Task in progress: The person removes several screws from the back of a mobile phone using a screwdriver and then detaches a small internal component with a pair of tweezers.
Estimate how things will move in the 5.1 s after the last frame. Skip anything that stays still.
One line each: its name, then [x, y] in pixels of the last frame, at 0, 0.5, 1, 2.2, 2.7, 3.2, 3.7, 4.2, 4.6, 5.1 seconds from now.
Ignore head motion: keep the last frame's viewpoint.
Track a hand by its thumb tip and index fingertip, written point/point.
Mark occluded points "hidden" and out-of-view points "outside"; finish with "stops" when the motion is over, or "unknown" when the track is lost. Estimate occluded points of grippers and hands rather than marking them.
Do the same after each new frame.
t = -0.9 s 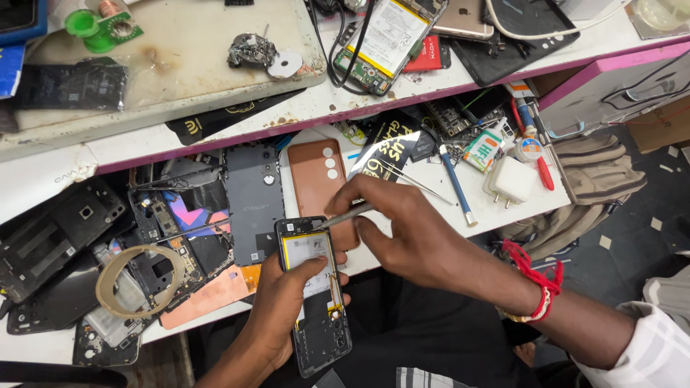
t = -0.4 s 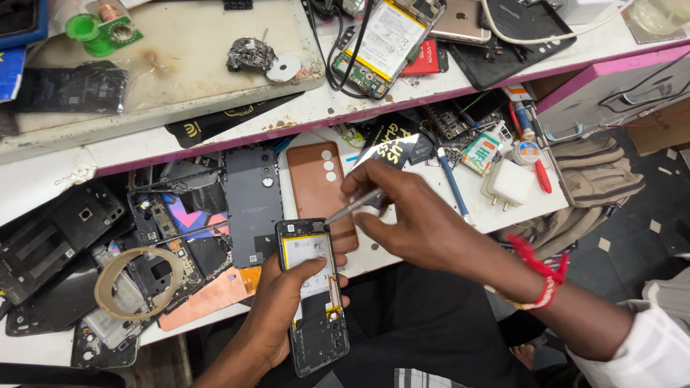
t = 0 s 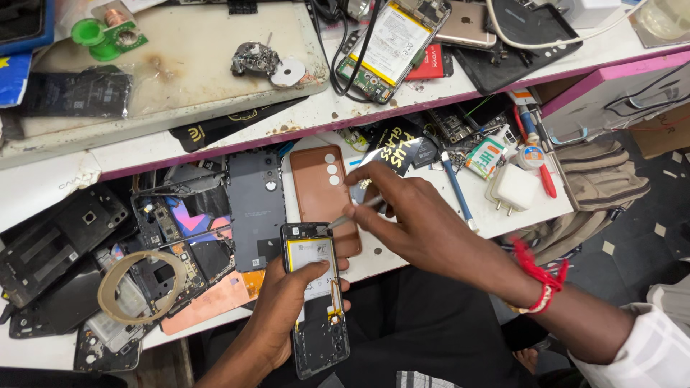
opened black smartphone with exposed battery: [315, 300] [313, 299] [308, 294] [319, 285] [322, 291] [326, 298] [323, 296] [321, 296] [320, 295] [322, 289]
silver precision screwdriver: [360, 209] [353, 212] [363, 205] [365, 209] [364, 220] [356, 219] [349, 221] [349, 224] [359, 219] [374, 205]
left hand: [325, 258]/[334, 251] [323, 260]/[334, 251] [316, 257]/[325, 249] [328, 255]/[336, 241] [333, 259]/[332, 221] [335, 264]/[344, 250] [334, 264]/[343, 248] [332, 261]/[341, 246] [329, 260]/[339, 246] [326, 258]/[335, 238]
right hand: [351, 223]/[347, 193] [352, 220]/[344, 190] [362, 209]/[364, 189] [362, 211]/[365, 191] [356, 217]/[363, 202] [352, 228]/[346, 193] [352, 235]/[343, 197] [346, 238]/[340, 197] [359, 229]/[361, 215] [364, 214]/[368, 200]

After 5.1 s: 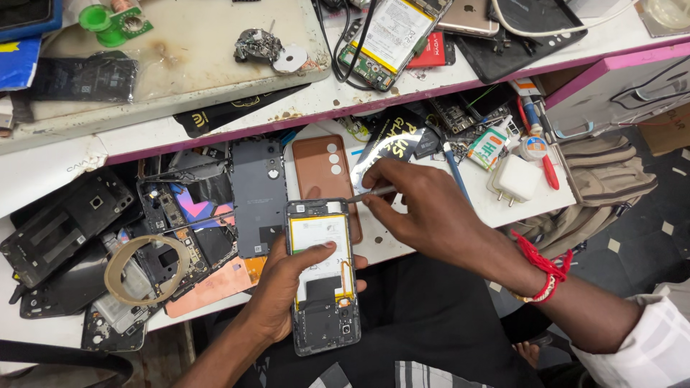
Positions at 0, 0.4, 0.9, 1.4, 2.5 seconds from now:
opened black smartphone with exposed battery: [323, 276] [323, 277] [325, 280] [331, 285] [333, 294]
silver precision screwdriver: [376, 193] [377, 198] [382, 185] [372, 202] [363, 206]
left hand: [328, 245]/[337, 227] [330, 247]/[341, 229] [334, 249]/[340, 236] [344, 255]/[352, 231] [346, 261]/[354, 237]
right hand: [366, 202]/[371, 189] [368, 206]/[372, 196] [380, 191]/[388, 186] [364, 212]/[371, 203] [358, 221]/[357, 179]

